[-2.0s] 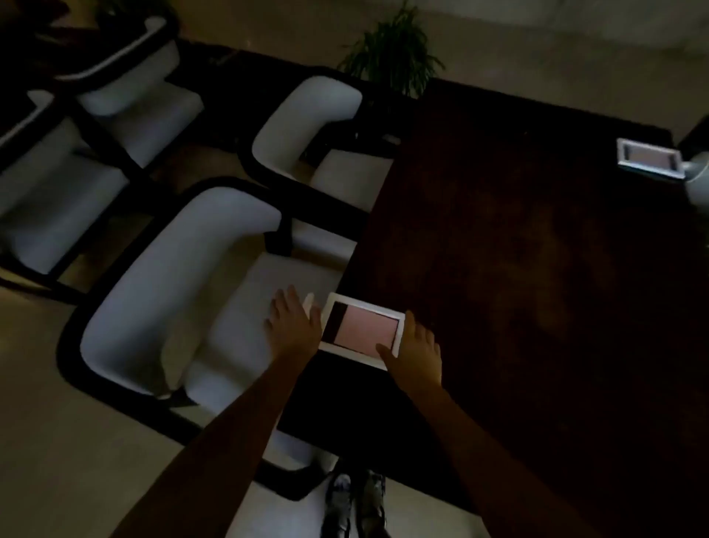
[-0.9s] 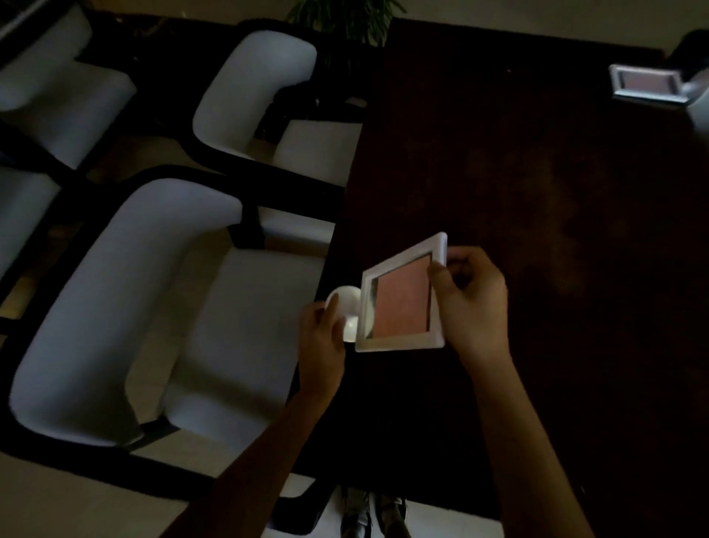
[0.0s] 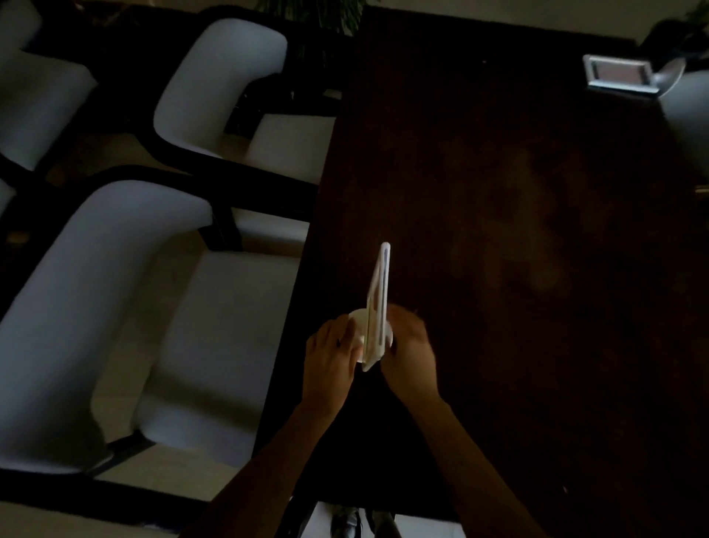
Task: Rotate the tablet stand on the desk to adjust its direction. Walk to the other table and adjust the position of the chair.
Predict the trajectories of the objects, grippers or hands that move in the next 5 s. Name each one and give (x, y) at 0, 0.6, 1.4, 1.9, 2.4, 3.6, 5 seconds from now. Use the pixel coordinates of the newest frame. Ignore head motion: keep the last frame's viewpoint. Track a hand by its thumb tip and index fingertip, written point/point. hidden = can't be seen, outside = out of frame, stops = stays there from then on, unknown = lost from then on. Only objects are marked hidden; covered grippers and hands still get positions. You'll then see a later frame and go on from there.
white sign stand with pink card: (377, 311) (424, 316) (547, 346) (587, 354) (589, 354) (635, 391) (635, 391)
left hand: (364, 353)/(356, 327) (406, 371)/(405, 341) (519, 405)/(524, 376) (561, 421)/(565, 392) (566, 410)/(566, 384) outside unknown
right hand: (381, 334)/(381, 311) (420, 359)/(422, 323) (540, 387)/(546, 348) (583, 395)/(589, 354) (586, 396)/(593, 353) outside unknown

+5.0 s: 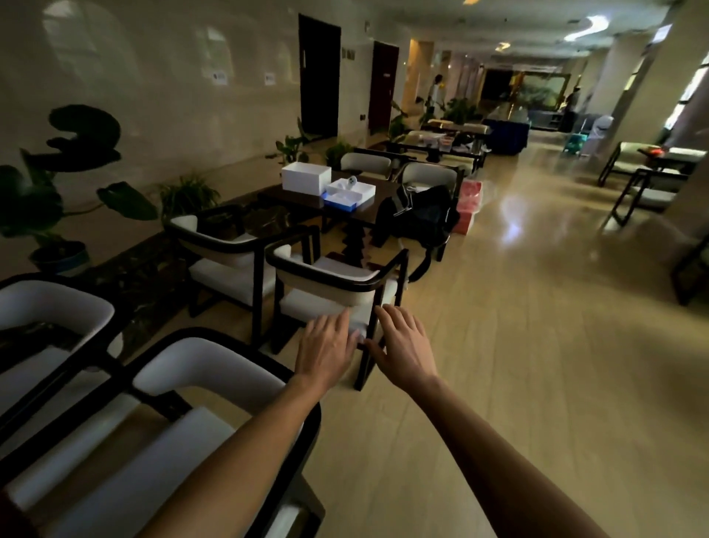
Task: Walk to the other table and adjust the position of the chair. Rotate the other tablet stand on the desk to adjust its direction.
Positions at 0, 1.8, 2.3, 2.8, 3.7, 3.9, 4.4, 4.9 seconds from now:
left hand: (359, 330)/(346, 320) (206, 228)/(200, 232) unknown
right hand: (364, 340)/(377, 305) (217, 217)/(221, 222) (145, 226)/(147, 231) (82, 238)/(86, 236) outside outside outside outside

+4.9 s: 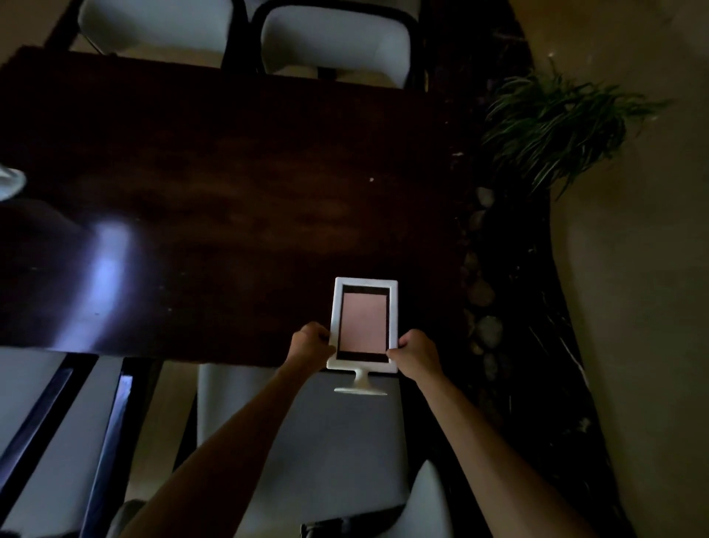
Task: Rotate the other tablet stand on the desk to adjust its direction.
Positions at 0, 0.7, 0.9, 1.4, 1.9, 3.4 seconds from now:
white sign stand with pink card: (364, 327) (389, 306) (387, 317) (386, 318) (385, 263) (383, 165)
left hand: (332, 350)/(326, 338) (350, 322)/(343, 315) (354, 330)/(347, 317) (374, 373)/(364, 337) (380, 314)/(362, 282) (357, 218)/(359, 201)
right hand: (388, 351)/(396, 347) (411, 324)/(417, 320) (406, 329)/(414, 319) (370, 395)/(386, 354) (377, 316)/(386, 285) (382, 222)/(384, 209)

